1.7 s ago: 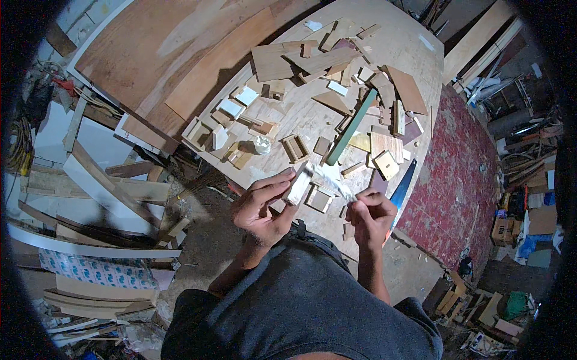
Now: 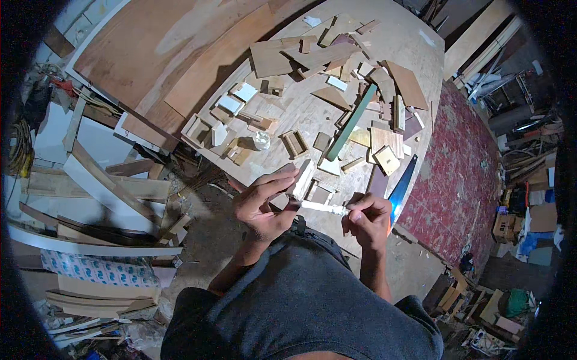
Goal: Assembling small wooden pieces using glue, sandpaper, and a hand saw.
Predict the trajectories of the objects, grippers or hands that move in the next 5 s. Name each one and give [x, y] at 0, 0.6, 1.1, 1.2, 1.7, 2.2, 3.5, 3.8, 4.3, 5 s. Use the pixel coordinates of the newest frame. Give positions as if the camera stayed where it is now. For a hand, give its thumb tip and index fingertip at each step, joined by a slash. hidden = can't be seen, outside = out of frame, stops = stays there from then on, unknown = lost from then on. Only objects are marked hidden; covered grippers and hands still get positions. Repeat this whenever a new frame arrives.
glue-coated applicator stick: [325, 208] [327, 203] [324, 200] [322, 212] [324, 197] [332, 184] [339, 192] [331, 195] stops
right hand: [352, 211]/[349, 210] [352, 204]/[351, 205] [350, 208]/[350, 208] [351, 210]/[351, 210] [348, 207]/[349, 206] [355, 200]/[360, 200] [360, 203]/[363, 200] [353, 205]/[356, 201] [351, 209]/[356, 206] [350, 214]/[360, 215]

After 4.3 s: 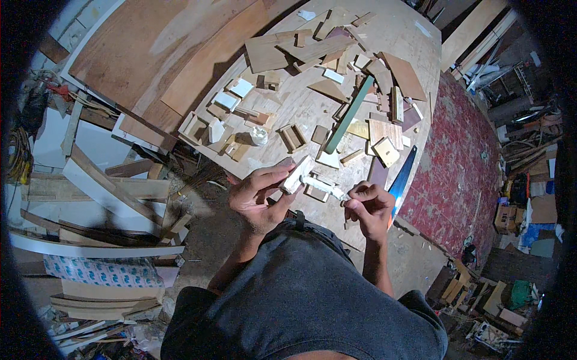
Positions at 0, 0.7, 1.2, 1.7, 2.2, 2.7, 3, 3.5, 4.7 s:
glue-coated applicator stick: [326, 188] [330, 186] [328, 179] [335, 167] [330, 168] [316, 180] [305, 171] [271, 140] [262, 131]
narrow wooden strip: [298, 175] [301, 172] [300, 163] [300, 164] [298, 164] [296, 163] [285, 160] [220, 172] [257, 187]
left hand: [297, 188]/[285, 172] [301, 185]/[287, 167] [298, 177]/[289, 160] [297, 177]/[289, 160] [296, 176]/[285, 159] [294, 177]/[283, 161] [280, 173]/[270, 158] [220, 177]/[216, 174] [249, 190]/[249, 180]
right hand: [349, 201]/[354, 198] [349, 206]/[358, 207] [348, 200]/[355, 200] [352, 191]/[357, 192] [349, 188]/[352, 189] [340, 194]/[343, 194] [328, 188]/[331, 190] [288, 146]/[293, 147] [328, 194]/[340, 198]

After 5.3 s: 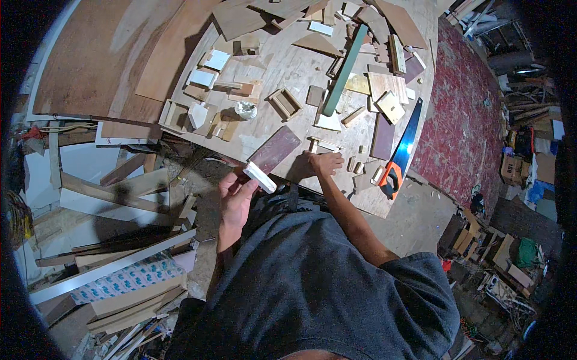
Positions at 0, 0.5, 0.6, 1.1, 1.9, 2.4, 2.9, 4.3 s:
narrow wooden strip: [260, 177] [266, 161] [274, 157] [321, 175] [342, 182] [350, 171] [355, 171] [345, 168]
small wooden panel assembly with rails: [323, 150] [325, 143] [336, 138] [339, 150] [353, 156] [361, 148] [365, 149] [385, 161]
left hand: [252, 182]/[250, 169] [264, 169]/[263, 153] [273, 165]/[272, 149] [309, 180]/[314, 163] [324, 185]/[333, 171] [334, 172]/[339, 154] [331, 172]/[345, 166] [334, 195]/[340, 162]
right hand: [311, 152]/[337, 157] [322, 146]/[332, 147] [331, 148]/[335, 141] [355, 177]/[349, 138] [366, 179]/[355, 142] [398, 154]/[359, 138] [395, 156]/[359, 137] [366, 184]/[375, 130]

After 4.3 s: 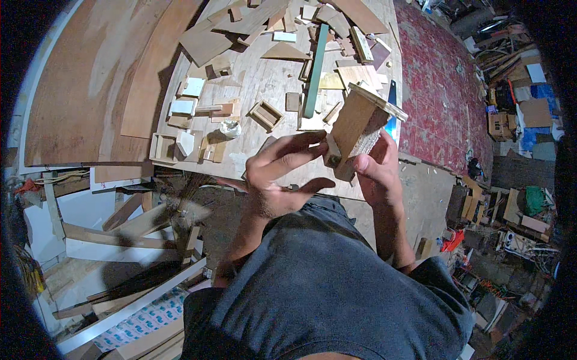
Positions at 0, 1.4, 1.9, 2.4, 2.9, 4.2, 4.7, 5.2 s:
narrow wooden strip: [332, 153] [325, 147] [329, 144] [322, 138] [320, 121] hidden [332, 98] hidden
small wooden panel assembly with rails: [361, 129] [364, 136] [369, 136] [361, 128] [348, 98] [357, 86] [361, 80] [341, 78]
left hand: [329, 182]/[326, 149] [340, 181]/[321, 135] [340, 179]/[320, 129] [345, 159]/[319, 120] [340, 147]/[310, 114] [350, 107]/[343, 86] [351, 111]/[331, 92] [324, 96]/[316, 99]
right hand: [354, 160]/[351, 114] [334, 184]/[362, 129] [335, 185]/[365, 131] [330, 167]/[350, 119] [338, 119]/[339, 92] [387, 80]/[340, 90] [367, 97]/[355, 80] [367, 106]/[370, 90]

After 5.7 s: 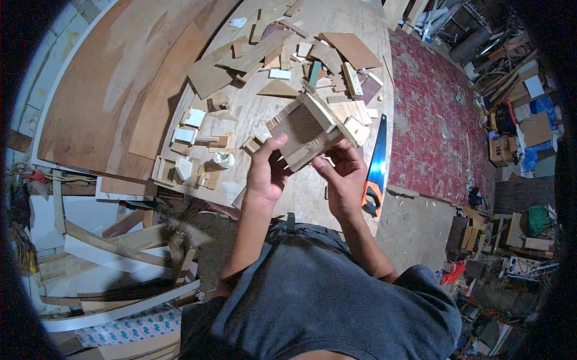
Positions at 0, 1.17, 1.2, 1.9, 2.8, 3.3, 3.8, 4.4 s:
small wooden panel assembly with rails: [307, 130] [289, 197] [288, 198] [301, 193] [303, 187] stops
left hand: [281, 136]/[290, 129] [274, 198]/[278, 189] [272, 200]/[276, 191] [288, 193]/[289, 191] [296, 186]/[292, 184] [296, 188]/[288, 184] stops
right hand: [314, 161]/[326, 143] [349, 180]/[335, 185] [350, 182]/[339, 187] [327, 180]/[311, 191] [325, 175]/[313, 190] [323, 176]/[317, 188] [325, 175]/[319, 187] [340, 186]/[335, 195]

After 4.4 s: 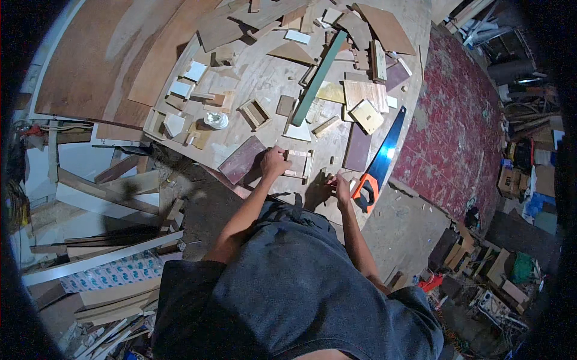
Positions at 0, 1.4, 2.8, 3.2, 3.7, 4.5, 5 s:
longer small wooden block: [331, 180] [333, 191] [305, 181] [322, 189] [342, 210] [341, 213] [344, 217]
short small wooden block: [332, 160] [332, 160] [332, 163] [354, 182] [370, 218] [368, 216] [373, 216]
left hand: [289, 162]/[281, 152] [307, 200]/[306, 185] [304, 185]/[309, 174] [319, 193]/[324, 176] [335, 212]/[342, 194] [337, 222]/[345, 205] [338, 225]/[345, 209]
right hand: [337, 171]/[329, 178] [336, 188]/[334, 185] [334, 167]/[334, 162] [354, 186]/[349, 173] [372, 216]/[366, 203] [361, 219]/[364, 202] [365, 217]/[374, 201]

